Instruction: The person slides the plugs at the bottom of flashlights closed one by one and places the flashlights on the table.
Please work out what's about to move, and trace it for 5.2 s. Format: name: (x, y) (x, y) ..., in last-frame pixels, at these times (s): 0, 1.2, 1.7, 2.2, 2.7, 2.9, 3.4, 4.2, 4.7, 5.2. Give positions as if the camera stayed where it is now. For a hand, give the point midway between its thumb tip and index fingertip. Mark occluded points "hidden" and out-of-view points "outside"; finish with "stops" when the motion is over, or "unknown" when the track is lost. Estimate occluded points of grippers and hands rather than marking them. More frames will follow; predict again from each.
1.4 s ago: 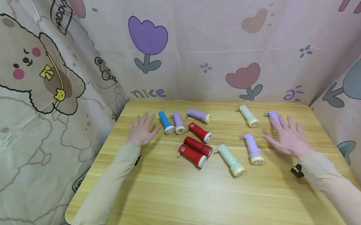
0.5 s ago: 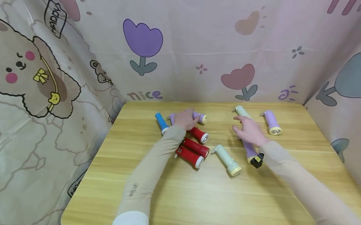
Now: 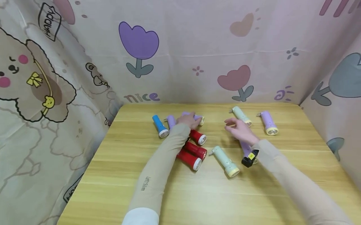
purple flashlight with yellow rim: (193, 118) (195, 118) (196, 110) (199, 111) (202, 120) (203, 123) stops
left hand: (195, 115) (198, 117) (199, 111) (201, 107) (201, 119) (201, 121) (203, 123) (203, 127) stops
right hand: (222, 125) (220, 124) (222, 120) (221, 115) (219, 113) (216, 113) (211, 117) (208, 119) stops

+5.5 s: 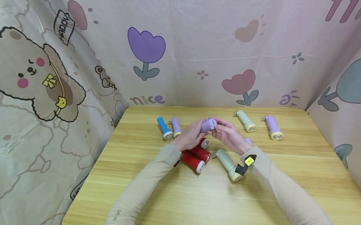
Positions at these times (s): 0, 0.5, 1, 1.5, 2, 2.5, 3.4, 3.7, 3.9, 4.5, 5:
left hand: (205, 128) (205, 128) (205, 128) (206, 130) (207, 131) (206, 132) (208, 132) (208, 132) (208, 132) (206, 135) (204, 137)
right hand: (210, 122) (209, 122) (209, 123) (211, 121) (214, 119) (213, 121) (215, 121) (216, 121) stops

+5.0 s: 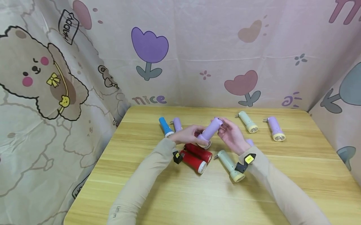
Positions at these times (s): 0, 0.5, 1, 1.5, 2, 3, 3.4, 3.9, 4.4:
purple flashlight with yellow rim: (210, 131) (194, 115) (191, 114) (189, 118) (184, 120) stops
purple flashlight with yellow rim: (178, 126) (178, 126) (178, 126) (177, 120) (171, 122) (168, 123) stops
left hand: (206, 137) (193, 120) (190, 118) (186, 121) (181, 121) (181, 127) stops
right hand: (218, 118) (219, 125) (218, 129) (217, 130) (216, 133) (215, 132) (214, 131) (212, 131) (210, 131)

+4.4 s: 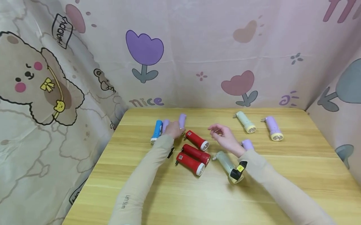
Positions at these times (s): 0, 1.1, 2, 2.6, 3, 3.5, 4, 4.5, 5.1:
red flashlight with white rim: (197, 140) (197, 140) (197, 140) (197, 140) (196, 140) (198, 140) (202, 137) (208, 135) (216, 140)
left hand: (179, 131) (179, 131) (176, 117) (176, 128) (175, 129) (177, 129) (178, 126) (181, 123) (195, 125)
right hand: (207, 132) (205, 133) (194, 127) (186, 137) (188, 143) (191, 143) (194, 139) (201, 137) (209, 144)

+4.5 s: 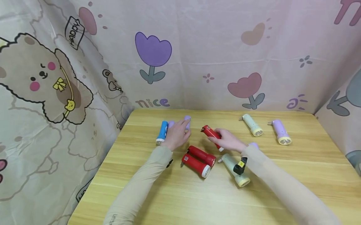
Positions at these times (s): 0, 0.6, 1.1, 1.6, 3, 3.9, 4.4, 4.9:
red flashlight with white rim: (214, 137) (222, 142) stops
left hand: (187, 124) (201, 126) (210, 130) (210, 133) (212, 136) stops
right hand: (207, 139) (215, 146) (218, 144) (217, 144) (218, 142) stops

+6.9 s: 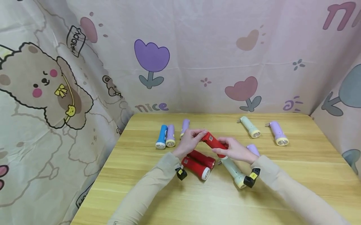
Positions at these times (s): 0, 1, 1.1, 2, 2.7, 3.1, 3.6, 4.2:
red flashlight with white rim: (215, 144) (216, 148) (216, 148) (215, 147) (214, 146) (215, 144) (214, 136) (210, 127)
left hand: (205, 132) (205, 132) (206, 133) (206, 132) (203, 131) (201, 130) (196, 130) (187, 131)
right hand: (210, 150) (211, 154) (212, 154) (212, 153) (211, 151) (212, 149) (211, 142) (205, 130)

